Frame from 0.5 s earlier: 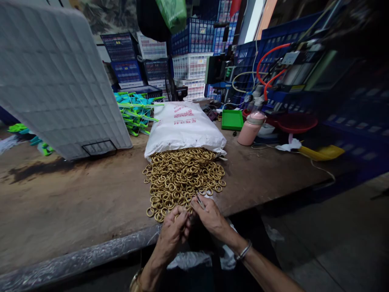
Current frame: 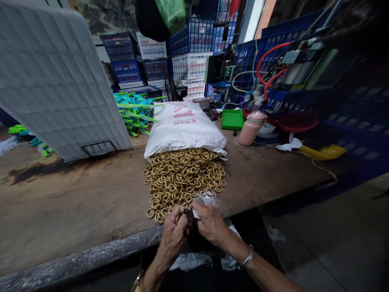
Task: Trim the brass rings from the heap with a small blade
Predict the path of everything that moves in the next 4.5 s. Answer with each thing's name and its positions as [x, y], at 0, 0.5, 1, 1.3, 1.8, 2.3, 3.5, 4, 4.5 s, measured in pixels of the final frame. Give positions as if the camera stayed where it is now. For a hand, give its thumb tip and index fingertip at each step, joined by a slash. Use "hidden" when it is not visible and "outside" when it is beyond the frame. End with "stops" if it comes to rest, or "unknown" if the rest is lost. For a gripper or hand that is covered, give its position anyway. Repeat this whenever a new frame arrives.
small blade with white handle: [194, 213] [197, 202] [190, 205] [190, 207] [196, 205] [194, 204] [192, 207] [193, 206] [189, 218]
handful of brass rings: [181, 219] [172, 232] [166, 233] [168, 236] [173, 223] stops
left hand: [191, 211]/[188, 220] [175, 216]/[179, 222] [166, 215]/[172, 218] [173, 217]/[172, 223] [182, 216]/[184, 209] [180, 218]/[185, 217] [185, 214]/[184, 224] stops
right hand: [201, 219]/[191, 215] [198, 204]/[196, 204] [192, 209]/[191, 206] [194, 210]/[191, 209] [187, 214]/[189, 216] [185, 211]/[184, 215] [184, 209]/[187, 215] [185, 206]/[187, 215] [197, 225]/[188, 219]

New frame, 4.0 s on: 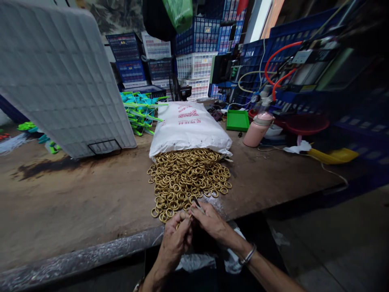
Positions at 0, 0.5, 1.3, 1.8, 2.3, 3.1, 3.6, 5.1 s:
small blade with white handle: [199, 207] [194, 219] [192, 221] [195, 215] [195, 207] [192, 217] [198, 209] [196, 210]
right hand: [191, 207]/[193, 216] [203, 226]/[192, 219] [204, 222]/[194, 216] [185, 213]/[189, 222] [188, 212]/[191, 222] [197, 221]/[189, 219] [204, 216]/[195, 212] [187, 209]/[190, 223]

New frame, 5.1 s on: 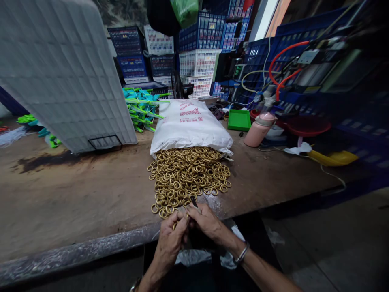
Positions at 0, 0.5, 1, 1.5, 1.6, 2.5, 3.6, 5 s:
small blade with white handle: [196, 207] [198, 213] [201, 211] [195, 219] [194, 219] [197, 194] [198, 193] [204, 185]
handful of brass rings: [179, 221] [180, 226] [181, 226] [180, 225] [180, 225] [190, 252] hidden hidden
left hand: [188, 216]/[188, 226] [191, 219]/[190, 230] [191, 219]/[191, 228] [190, 217]/[189, 228] [190, 217]/[189, 227] [195, 233]/[196, 239] [191, 195]/[190, 198] [196, 191]/[196, 199]
right hand: [187, 206]/[189, 219] [189, 209]/[196, 220] [196, 211]/[197, 219] [200, 224]/[192, 221] [200, 224]/[192, 220] [198, 196]/[198, 194] [196, 192]/[196, 195] [196, 187]/[197, 192]

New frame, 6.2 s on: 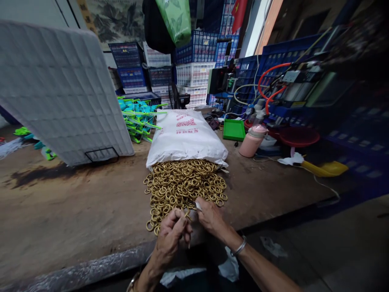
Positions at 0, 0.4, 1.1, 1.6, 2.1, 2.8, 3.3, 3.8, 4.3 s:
small blade with white handle: [198, 206] [194, 203] [191, 211] [191, 209] [193, 206] [198, 208] [189, 206] [187, 207] [193, 206]
handful of brass rings: [185, 217] [184, 212] [181, 218] [181, 219] [182, 219] [174, 223] [160, 222] [163, 224] [178, 222]
left hand: [185, 215]/[185, 221] [182, 211]/[183, 216] [180, 210]/[180, 214] [182, 212]/[183, 216] [181, 214]/[182, 218] [174, 214]/[173, 216] [161, 213]/[162, 213] [163, 214]/[165, 216] [180, 211]/[180, 216]
right hand: [199, 210]/[195, 210] [185, 206]/[187, 219] [186, 211]/[184, 212] [183, 207]/[189, 217] [186, 209]/[186, 217] [201, 212]/[197, 212] [190, 208]/[191, 207] [194, 210]/[190, 206] [191, 207]/[186, 203]

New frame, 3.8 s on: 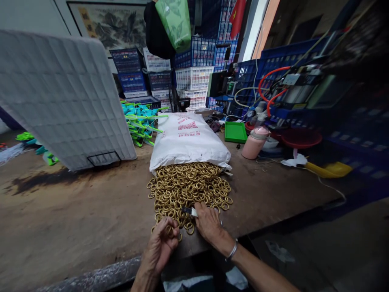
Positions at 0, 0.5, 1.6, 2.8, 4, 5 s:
handful of brass rings: [169, 230] [184, 227] [186, 223] [186, 226] [180, 228] [185, 223]
left hand: [169, 219]/[171, 221] [186, 216]/[186, 221] [189, 216]/[191, 223] [184, 217]/[184, 224] [183, 215]/[183, 220] [188, 217]/[186, 224]
right hand: [200, 215]/[195, 210] [197, 212]/[191, 208] [189, 212]/[192, 219] [200, 224]/[192, 221] [195, 215]/[196, 218] [187, 216]/[193, 227]

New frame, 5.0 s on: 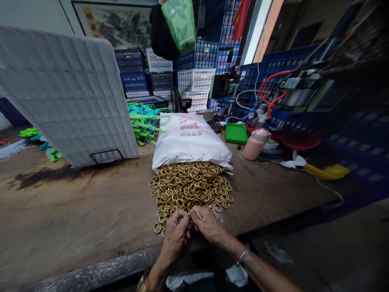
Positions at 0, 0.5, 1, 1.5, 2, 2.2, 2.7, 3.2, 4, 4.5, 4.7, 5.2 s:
small blade with white handle: [198, 214] [201, 207] [201, 211] [195, 218] [201, 211] [193, 218] [200, 216] [189, 222] [203, 209] [200, 217] [203, 207] [200, 209]
handful of brass rings: [187, 219] [187, 219] [189, 220] [187, 220] [183, 222] [182, 223] [167, 227] [165, 228] [185, 223] [186, 221] [180, 225] [188, 220]
left hand: [191, 213]/[189, 221] [191, 215]/[191, 221] [191, 214]/[191, 223] [191, 212]/[189, 220] [188, 214]/[187, 222] [188, 216]/[187, 225] [170, 211]/[171, 216] [168, 213]/[171, 208] [188, 214]/[190, 218] [189, 216]/[189, 221] [188, 219]/[187, 213] [189, 223]/[195, 220]
right hand: [189, 212]/[195, 223] [192, 208]/[196, 219] [192, 210]/[194, 218] [200, 223]/[194, 222] [203, 215]/[197, 214] [200, 223]/[191, 220] [204, 218]/[198, 217] [193, 225]/[189, 219] [194, 207]/[194, 215] [191, 212]/[194, 223] [193, 209]/[196, 219] [192, 214]/[196, 221]

